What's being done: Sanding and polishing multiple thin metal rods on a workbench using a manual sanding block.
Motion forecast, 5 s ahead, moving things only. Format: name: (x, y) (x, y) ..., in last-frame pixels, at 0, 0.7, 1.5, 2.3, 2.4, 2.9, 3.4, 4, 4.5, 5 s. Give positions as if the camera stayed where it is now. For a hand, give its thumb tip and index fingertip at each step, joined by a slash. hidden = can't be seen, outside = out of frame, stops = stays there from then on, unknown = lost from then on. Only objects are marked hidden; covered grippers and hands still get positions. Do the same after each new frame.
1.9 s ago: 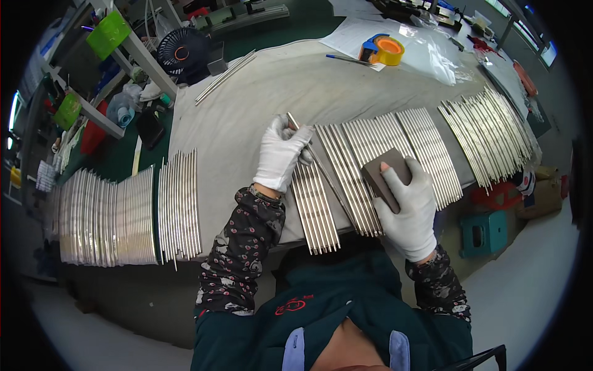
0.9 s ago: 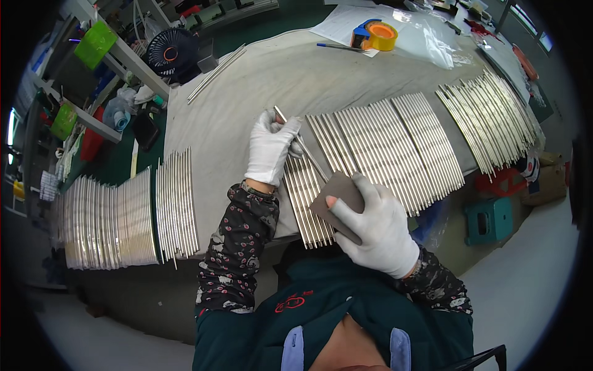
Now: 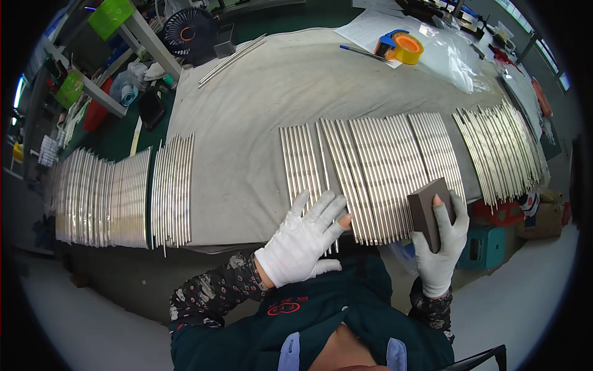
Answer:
dark brown sanding block: (431, 211) (428, 207) (450, 199) (476, 155) (479, 139) (472, 151) stops
larger bunch of metal rods: (341, 184) (333, 183) (316, 182) (333, 181) (332, 182) (329, 183) (331, 186) (346, 184) (335, 189) (329, 184)
left hand: (336, 267)/(349, 215) (340, 265)/(344, 216) (336, 283)/(354, 235) (351, 279)/(375, 232) (338, 281)/(359, 235) (315, 281)/(339, 240) (317, 278)/(344, 231) (310, 235)/(314, 178) (316, 200)/(313, 155) (320, 194)/(316, 151)
right hand: (416, 235)/(436, 197) (415, 232)/(434, 194) (437, 219)/(458, 185) (464, 169)/(480, 146) (466, 150)/(482, 133) (404, 211)/(416, 162) (425, 196)/(442, 148) (429, 189)/(435, 147) (365, 259)/(355, 207) (358, 258)/(337, 219)

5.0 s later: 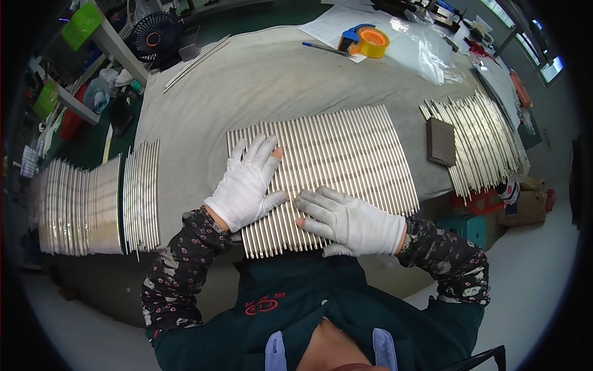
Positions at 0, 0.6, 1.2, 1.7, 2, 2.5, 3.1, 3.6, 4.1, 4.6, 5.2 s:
larger bunch of metal rods: (287, 185) (296, 192) (302, 217) (301, 213) (299, 213) (335, 215) (279, 122) (296, 182) (268, 198) stops
left hand: (283, 194)/(277, 151) (277, 149)/(268, 123) (279, 176)/(269, 146) (249, 249)/(274, 216) (276, 240)/(313, 236) (363, 231)/(405, 201) (297, 108)/(287, 82) (296, 148)/(277, 126) (279, 233)/(295, 183) (353, 212)/(386, 184) (357, 230)/(391, 211)
right hand: (325, 257)/(300, 219) (280, 167)/(285, 120) (283, 195)/(287, 147) (359, 248)/(347, 259) (326, 255)/(309, 235) (392, 224)/(343, 234) (273, 185)/(274, 158) (283, 218)/(289, 208) (330, 233)/(346, 226) (420, 199)/(419, 213) (387, 217)/(363, 230)

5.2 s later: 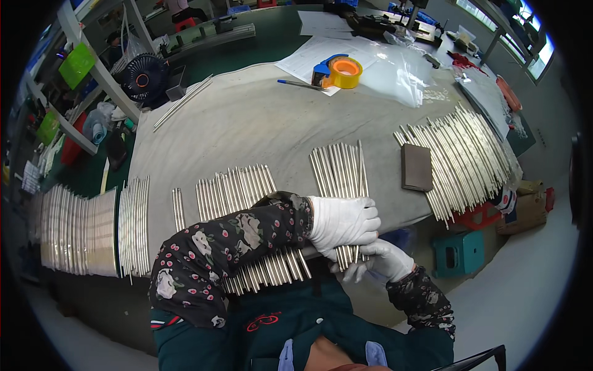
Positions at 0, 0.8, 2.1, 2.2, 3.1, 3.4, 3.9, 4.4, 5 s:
smaller bunch of metal rods: (346, 204) (334, 159) (322, 210) (323, 207) (329, 214) (334, 215) (339, 214) stops
left hand: (332, 258)/(366, 237) (358, 154)/(353, 126) (344, 225)/(347, 183) (344, 228)/(347, 183) (324, 165)/(324, 131) (323, 173)/(326, 144) (332, 176)/(335, 144) (338, 173)/(340, 144) (340, 205)/(354, 173)
right hand: (361, 244)/(339, 258) (310, 216)/(328, 168) (358, 202)/(363, 198) (358, 198)/(367, 198) (351, 282)/(369, 218) (341, 269)/(366, 210) (364, 259)/(384, 219) (334, 288)/(370, 227) (380, 259)/(405, 233)

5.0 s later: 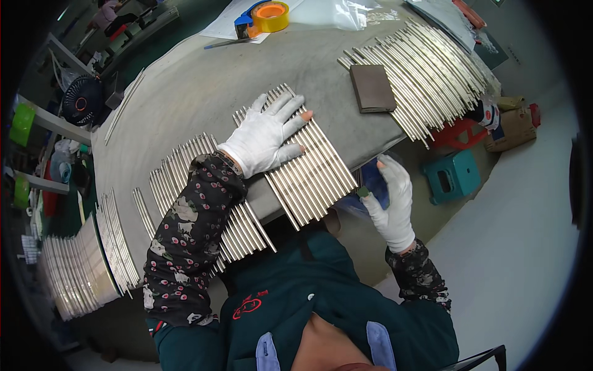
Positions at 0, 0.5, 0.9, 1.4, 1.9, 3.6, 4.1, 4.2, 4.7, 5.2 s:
dark brown sanding block: (372, 89) (372, 89) (375, 86) (375, 197) (352, 188) (382, 225) (381, 210) (383, 209) (388, 205) (386, 196)
left hand: (300, 150)/(306, 113) (295, 150)/(301, 116) (291, 151)/(300, 115) (288, 151)/(298, 116) (291, 150)/(302, 116) (290, 147)/(298, 114) (302, 140)/(310, 109) (307, 139)/(313, 108) unknown
right hand: (360, 198)/(381, 164) (354, 113)/(389, 81) (362, 106)/(382, 75) (369, 223)/(377, 184) (352, 216)/(351, 177) (375, 245)/(377, 215) (375, 233)/(381, 202) (376, 232)/(383, 200) (381, 229)/(389, 197) unknown

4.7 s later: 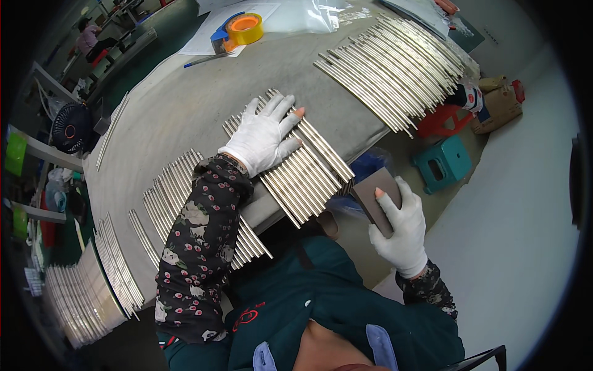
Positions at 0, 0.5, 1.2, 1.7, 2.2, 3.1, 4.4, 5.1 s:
dark brown sanding block: (379, 199) (375, 191) (369, 178) (351, 157) (387, 189) (374, 198) (361, 186) (370, 193)

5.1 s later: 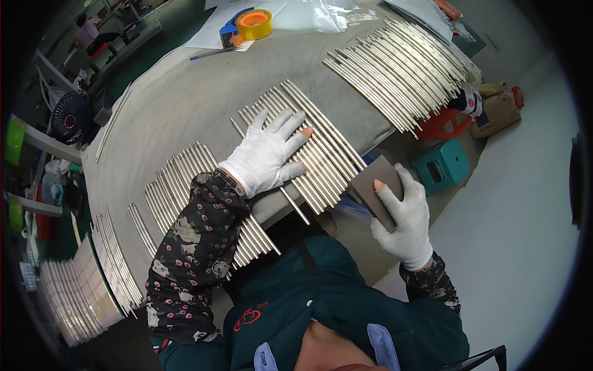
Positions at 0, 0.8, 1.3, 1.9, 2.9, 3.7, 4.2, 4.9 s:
dark brown sanding block: (377, 190) (378, 208) (365, 202) (360, 212) (342, 170) (357, 195) (368, 194) (375, 213)
right hand: (379, 216)/(379, 182) (378, 233)/(378, 202) (364, 229)/(366, 197) (364, 239)/(362, 206) (348, 201)/(345, 164) (357, 225)/(357, 189) (366, 219)/(369, 185) (371, 237)/(373, 206)

